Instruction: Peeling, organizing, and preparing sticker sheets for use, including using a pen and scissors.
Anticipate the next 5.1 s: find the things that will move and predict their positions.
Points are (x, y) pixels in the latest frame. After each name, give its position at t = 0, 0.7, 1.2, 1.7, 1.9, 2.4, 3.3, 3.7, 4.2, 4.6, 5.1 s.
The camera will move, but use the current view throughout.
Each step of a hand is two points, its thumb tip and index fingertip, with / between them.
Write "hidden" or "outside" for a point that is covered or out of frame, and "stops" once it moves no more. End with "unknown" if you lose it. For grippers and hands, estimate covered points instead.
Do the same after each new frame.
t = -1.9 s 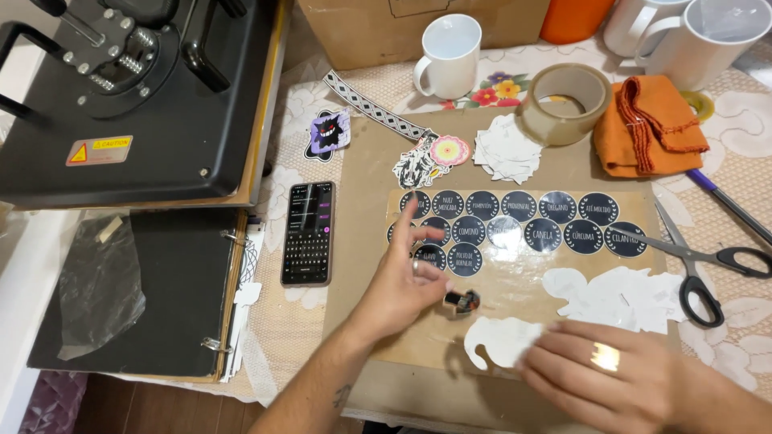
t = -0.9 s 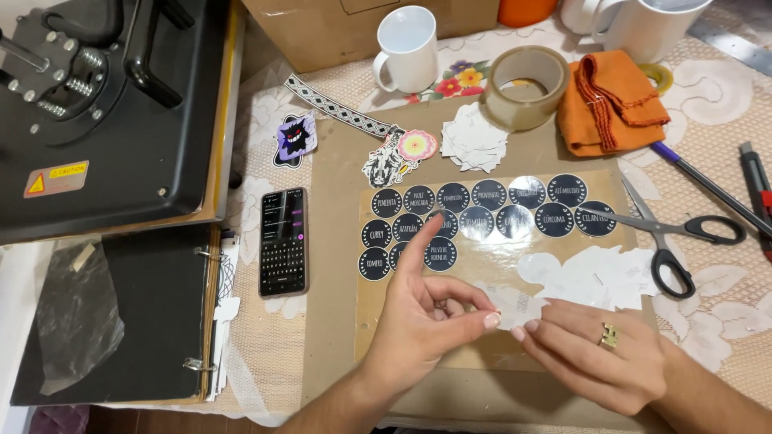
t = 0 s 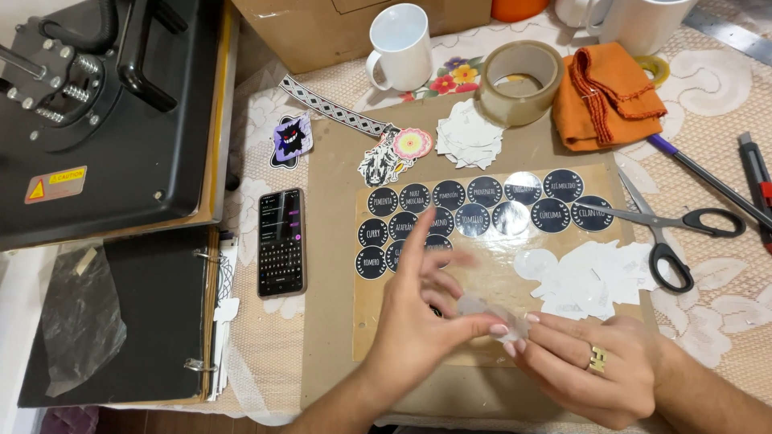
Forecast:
black pen with purple ends: (709, 182) (709, 182) (665, 157) (646, 260) (612, 276) (444, 335) (521, 257) (476, 279) (466, 271) (467, 272) (476, 270)
purple pen cap: (661, 145) (661, 145) (640, 140) (609, 189) (573, 206) (512, 253) (399, 340) (406, 327) (400, 321) (406, 325) (410, 327)
small black and orange sticker with white back: (475, 307) (424, 316) (422, 345) (422, 344) (439, 329) (448, 326) (448, 326) (450, 314) stops
left hand: (505, 326)/(428, 206) (430, 357)/(418, 306) (412, 366)/(439, 353) (409, 355)/(408, 331) (428, 328)/(395, 261) (417, 313)/(422, 302) (411, 354)/(430, 321) (436, 347)/(427, 302) (436, 344)/(423, 295) (435, 346)/(426, 298) (435, 347)/(429, 299)
right hand: (526, 363)/(521, 347) (661, 264)/(657, 254) (673, 169)/(686, 169) (644, 209)/(602, 229) (599, 221)/(558, 229) (482, 334)/(463, 304) (592, 258)/(568, 261) (459, 305)/(458, 307) stops

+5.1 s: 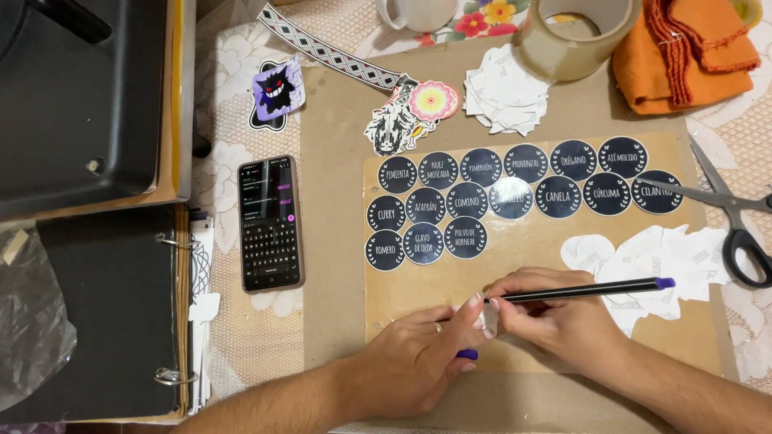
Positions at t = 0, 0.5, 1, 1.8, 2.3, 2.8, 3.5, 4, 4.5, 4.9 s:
black pen with purple ends: (581, 291) (584, 288) (585, 284) (617, 354) (575, 365) (544, 317) (440, 271) (453, 246) (474, 278) outside
purple pen cap: (467, 354) (470, 354) (473, 355) (452, 332) (454, 338) (416, 314) (345, 288) (356, 270) (415, 280) (755, 46)
left hand: (471, 357)/(471, 304) (471, 358)/(477, 307) (473, 356)/(479, 306) (457, 337)/(431, 264) (455, 339)/(444, 283) (426, 308)/(361, 260) (359, 282)/(276, 249) (367, 273)/(293, 242) (418, 276)/(383, 245) (402, 259)/(340, 220)
right hand: (494, 300)/(491, 303) (499, 300)/(494, 306) (501, 301)/(495, 305) (513, 350)/(513, 339) (495, 359)/(507, 355) (478, 361)/(479, 287) outside outside (506, 305)/(487, 258) outside

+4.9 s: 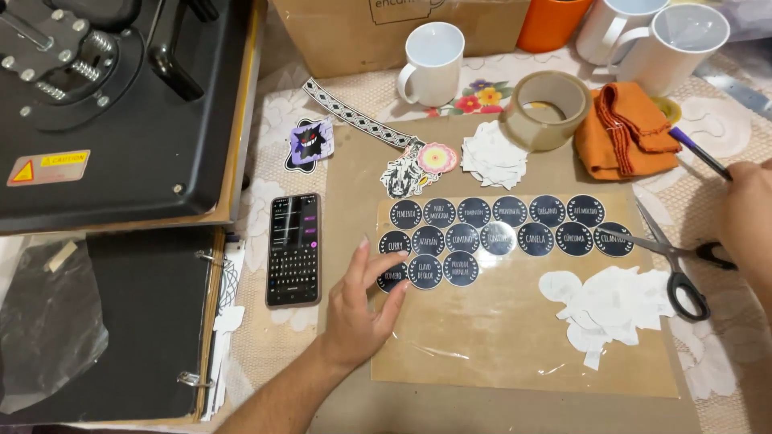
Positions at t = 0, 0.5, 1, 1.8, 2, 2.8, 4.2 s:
black pen with purple ends: (714, 164) (746, 137) stops
purple pen cap: (683, 137) (708, 128) stops
round red star sticker with white back: hidden hidden hidden hidden hidden (463, 218) (482, 258)
pink and yellow flower sticker: (437, 158) (437, 158) (437, 158) hidden hidden (461, 218) (480, 256)
left hand: (408, 283)/(366, 245) (411, 282)/(413, 276) (446, 296)/(449, 289) (445, 174)/(434, 175) (423, 149)/(418, 152) (447, 221)/(445, 198) (463, 254)/(463, 258)
right hand: (740, 194)/(726, 196) (467, 279)/(454, 277) (462, 291)/(459, 301) (585, 260)/(581, 259) (579, 264)/(574, 265) (488, 234)/(492, 185) (506, 259)/(510, 214)

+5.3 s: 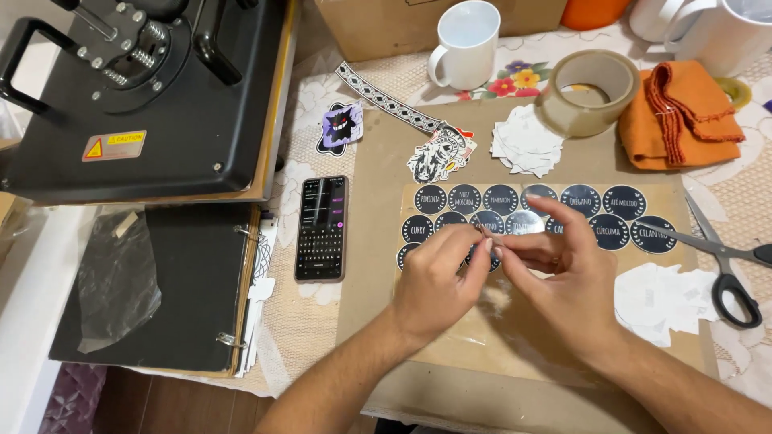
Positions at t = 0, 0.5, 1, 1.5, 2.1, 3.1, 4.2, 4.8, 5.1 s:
round red star sticker with white back: (492, 246) (482, 242) (465, 235) hidden hidden (484, 239) (478, 252) (516, 336) (514, 319)
pink and yellow flower sticker: (495, 246) (493, 241) (507, 228) (489, 244) (487, 248) (493, 246) (607, 291) stops
left hand: (482, 242)/(484, 240) (475, 242)/(479, 250) (459, 248)/(459, 250) (461, 240)/(483, 240) (470, 244)/(483, 244) (479, 254)/(495, 247) (472, 260)/(462, 228) (510, 346)/(507, 343) (496, 330)/(505, 328)
right hand: (498, 256)/(528, 202) (500, 249)/(529, 198) (529, 232)/(560, 180) (513, 246)/(528, 193) (494, 258)/(496, 258) (497, 258)/(506, 257) (610, 337)/(614, 318) (525, 201)/(526, 193) (518, 89)/(520, 106)

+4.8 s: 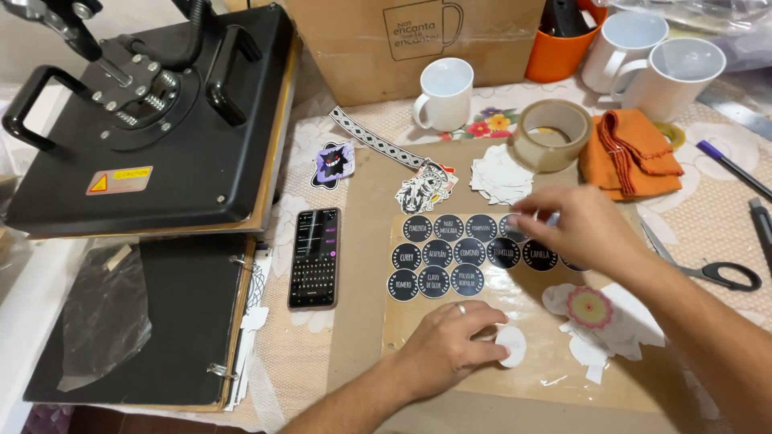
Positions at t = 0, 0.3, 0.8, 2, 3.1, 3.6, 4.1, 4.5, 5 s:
black-handled scissors: (678, 268) (678, 268) (678, 268) (678, 268) (678, 268) (698, 265) (709, 278) outside (699, 347)
round red star sticker with white back: (510, 346) (508, 332) stops
small strip of clear tape: hidden hidden hidden (430, 111) (525, 243) (584, 278) (602, 276) (601, 275) (618, 275)
left hand: (505, 354)/(503, 351) (491, 342)/(500, 339) (457, 277)/(461, 258) (403, 107)/(400, 111) (512, 239)/(508, 230) (570, 278)/(566, 270) (590, 274)/(587, 269) (584, 273)/(583, 268) (600, 273)/(601, 270)
right hand: (512, 220)/(512, 213) (500, 124)/(502, 139) (444, 111)/(443, 91) (452, 114)/(451, 125) (767, 286)/(757, 265) (706, 301)/(686, 257) (723, 316)/(702, 272) outside (626, 421)/(636, 390)

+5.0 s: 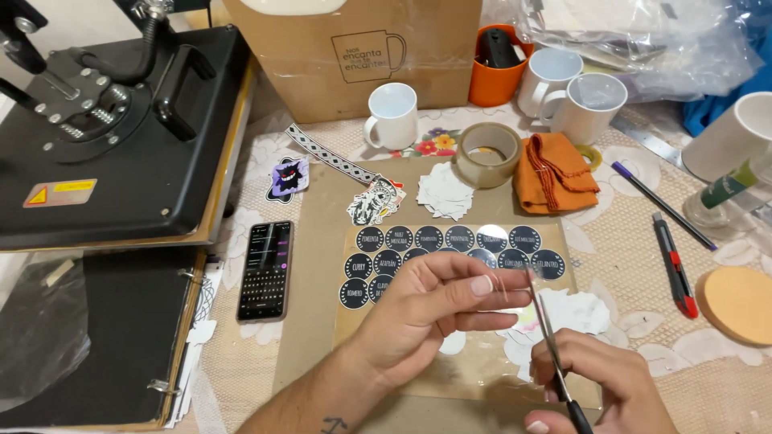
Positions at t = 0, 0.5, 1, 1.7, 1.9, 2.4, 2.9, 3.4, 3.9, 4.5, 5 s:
black-handled scissors: (551, 347) (543, 365) (550, 359) (540, 327) (544, 327) (633, 285) stops
round red star sticker with white back: (452, 342) (452, 342) (452, 342) (452, 342) (452, 342) (450, 333) (445, 337) (459, 344) (462, 341) (521, 314) hidden
small strip of clear tape: (504, 287) (504, 292) (512, 290) (495, 272) (496, 276) hidden hidden hidden hidden hidden (465, 302)
left hand: (489, 285)/(493, 283) (491, 297)/(495, 293) (495, 292)/(504, 289) (495, 272)/(469, 182) (496, 273)/(467, 184) (451, 334)/(439, 264) (446, 337)/(436, 263) (460, 346)/(433, 258) (467, 337)/(421, 250) (447, 318)/(448, 306) (453, 308)/(456, 301)
right hand: (520, 418)/(536, 390) (508, 427)/(527, 394) (512, 417)/(540, 393) (541, 327)/(567, 328) (558, 351)/(553, 326) (642, 313)/(644, 279) (638, 319)/(643, 283) (460, 366)/(445, 344) (469, 347)/(457, 360) (534, 310)/(532, 298) (479, 304)/(472, 291)

